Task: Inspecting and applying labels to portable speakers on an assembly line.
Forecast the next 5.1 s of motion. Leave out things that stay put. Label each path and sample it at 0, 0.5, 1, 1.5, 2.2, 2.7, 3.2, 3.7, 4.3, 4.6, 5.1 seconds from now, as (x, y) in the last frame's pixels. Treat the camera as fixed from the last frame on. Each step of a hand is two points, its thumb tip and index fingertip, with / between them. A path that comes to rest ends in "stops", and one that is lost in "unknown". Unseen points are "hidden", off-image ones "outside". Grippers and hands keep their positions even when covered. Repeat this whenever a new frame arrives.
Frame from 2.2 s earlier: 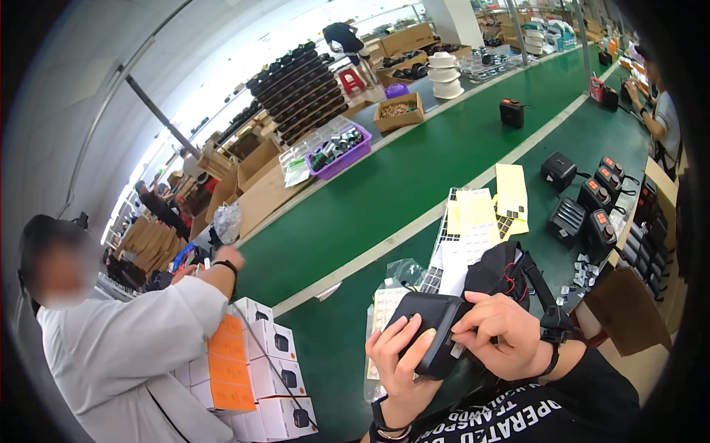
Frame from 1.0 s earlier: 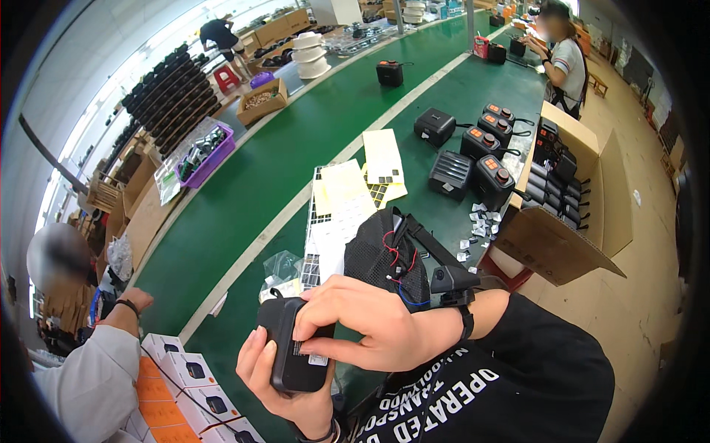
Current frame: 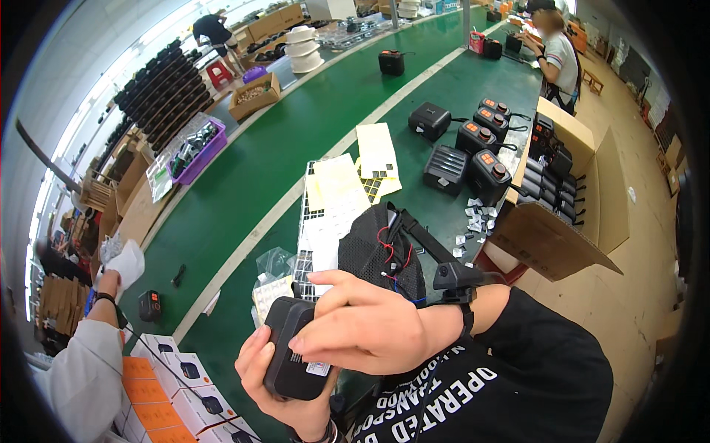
black portable speaker with orange buttons: (295, 349) (303, 354) (281, 366) (298, 367) (306, 363) (278, 350) (286, 352) (297, 346) (316, 347) (306, 348) (318, 330)
small black printed label: (297, 357) (310, 368) (298, 386) hidden hidden (313, 349) (324, 350) (322, 348) (354, 313) hidden hidden
left hand: (346, 355)/(267, 349) (345, 361)/(273, 357) (331, 368)/(258, 384) (350, 375)/(276, 387) (361, 374)/(287, 369) (318, 349)/(278, 359) (327, 355)/(290, 357) (340, 358)/(287, 351) (357, 367)/(276, 339) (325, 355)/(284, 338) (350, 345)/(289, 312)
right hand: (313, 356)/(297, 340) (321, 361)/(319, 359) (316, 381)/(315, 385) (338, 384)/(348, 391) (346, 383)/(359, 385) (314, 365)/(307, 303) (331, 356)/(299, 295) (338, 376)/(322, 297) (362, 317)/(354, 291) (455, 236)/(459, 230) (455, 257)/(456, 249)

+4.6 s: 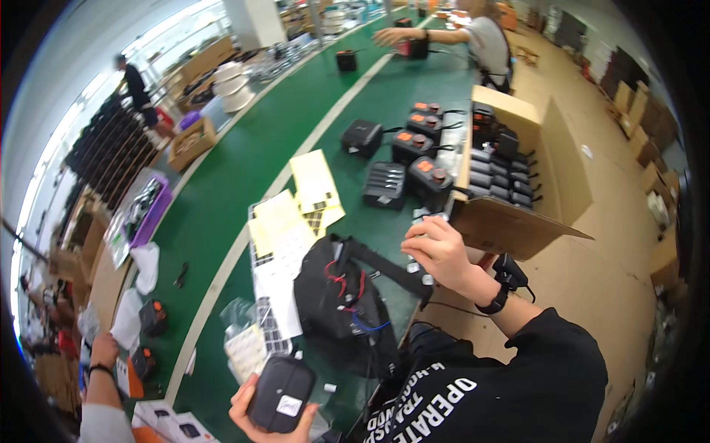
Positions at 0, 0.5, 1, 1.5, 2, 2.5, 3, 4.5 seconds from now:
black portable speaker with orange buttons: (281, 394) (289, 375) (309, 372) (307, 366) (305, 360) (304, 358) (301, 361) (279, 365)
left hand: (301, 398)/(258, 389) (323, 382)/(257, 364) (351, 377)/(281, 373) (340, 371)/(291, 365) (340, 368)/(283, 363) (335, 367)/(281, 359) (332, 368)/(280, 361) (312, 370)/(250, 364)
right hand: (408, 253)/(411, 247) (412, 274)/(411, 267) (344, 370)/(341, 364) (345, 364)/(345, 361) (337, 362)/(338, 365) (329, 361)/(334, 346) (326, 366)/(330, 354) (325, 212)/(322, 201)

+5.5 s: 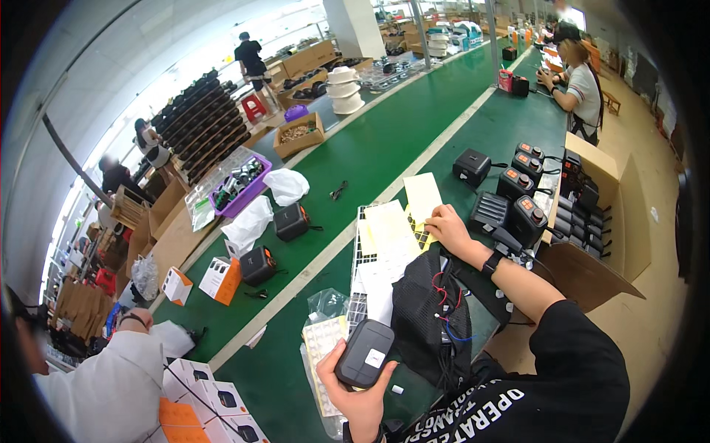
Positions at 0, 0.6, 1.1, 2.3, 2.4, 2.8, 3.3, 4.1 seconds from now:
black portable speaker with orange buttons: (365, 353) (326, 394) (310, 395) (303, 380) (307, 380) (318, 375) (343, 382) (358, 392)
black portable speaker with orange buttons: (257, 266) (252, 264) (259, 259) (303, 357) stops
black portable speaker with orange buttons: (292, 221) (292, 221) (292, 221) (314, 292) (328, 307) (351, 307) stops
left hand: (394, 363)/(342, 346) (360, 402)/(296, 393) (342, 410)/(281, 399) (318, 412)/(267, 399) (318, 417)/(263, 404) (331, 412)/(274, 395) (364, 416)/(300, 395) (392, 403)/(321, 381)
right hand: (427, 230)/(428, 225) (268, 284)/(254, 248) (286, 272)/(275, 240) (340, 315)/(309, 280) (345, 331)/(313, 285) (428, 228)/(436, 214) (428, 226)/(432, 214) (404, 326)/(396, 324)

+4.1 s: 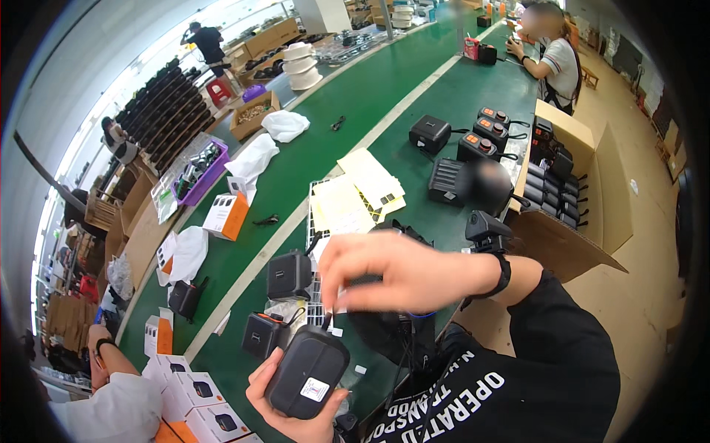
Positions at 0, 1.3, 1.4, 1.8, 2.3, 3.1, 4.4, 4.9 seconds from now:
black portable speaker with orange buttons: (307, 372) (338, 384) (337, 384) (334, 379) (339, 383) (316, 397) (317, 401) (306, 373)
small black printed label: (332, 311) (300, 354) (300, 350) (321, 338) (320, 372) (304, 393) (313, 398) (324, 374)
left hand: (344, 383)/(268, 362) (370, 396)/(278, 357) (369, 396)/(278, 358) (372, 389)/(283, 355) (373, 396)/(282, 357) (358, 408)/(272, 362) (375, 408)/(283, 373) (349, 385)/(288, 364)
right hand: (342, 300)/(333, 298) (330, 357)/(315, 349) (329, 354)/(315, 345) (344, 332)/(328, 318) (320, 366)/(320, 359) (302, 382)/(308, 366) (319, 400)/(286, 345) (287, 324)/(305, 355)

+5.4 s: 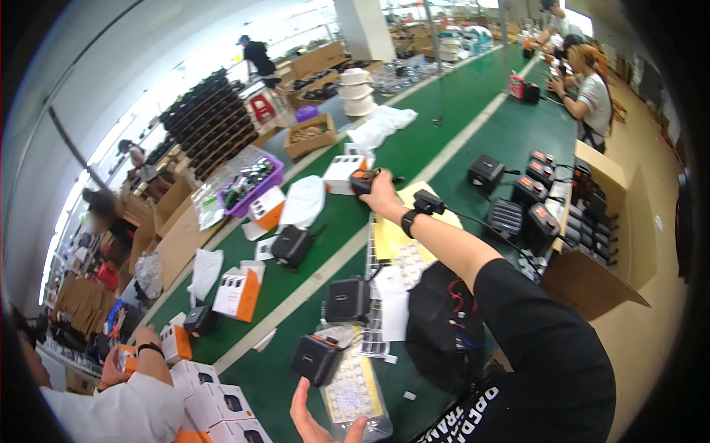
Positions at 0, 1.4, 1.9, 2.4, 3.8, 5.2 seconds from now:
black portable speaker with orange buttons: (365, 183) (406, 158) stops
black portable speaker with orange buttons: (291, 246) outside (365, 416) (347, 389) (324, 386) (353, 202)
black portable speaker with orange buttons: (200, 321) (200, 321) (200, 321) (200, 321) (200, 321) (252, 280)
left hand: (361, 419)/(301, 386) outside (338, 442)/(318, 390) (309, 397)/(347, 374) (294, 426)/(311, 381) (233, 433)/(212, 404)
right hand: (359, 198)/(376, 170) (410, 423)/outside (414, 439)/(384, 368) (391, 433)/(373, 326) (364, 417)/(341, 354) (239, 281)/(251, 280)

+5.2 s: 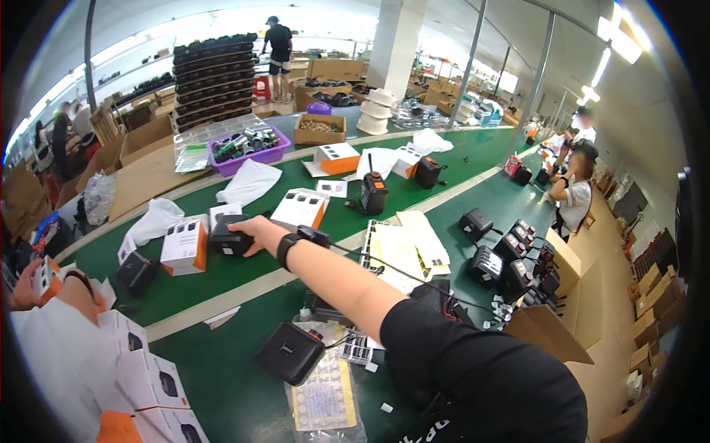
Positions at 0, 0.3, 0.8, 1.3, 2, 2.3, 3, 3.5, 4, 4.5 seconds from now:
black portable speaker with orange buttons: (232, 235) (226, 256) (411, 391) (375, 362) (335, 375) (341, 384) (338, 412) (350, 430) (317, 402) (282, 369)
left hand: (216, 411)/(179, 362) outside/(139, 400) (427, 431)/(370, 385) (317, 338)/(360, 331) (276, 350)/(334, 348) unknown
right hand: (227, 227)/(235, 232) (245, 276)/(242, 223) (425, 411)/(389, 329) (433, 308)/(378, 328) (392, 325)/(359, 343) (390, 330)/(361, 294) outside/(364, 386) outside/(391, 404) (387, 413)/(405, 346) (318, 430)/(331, 328)

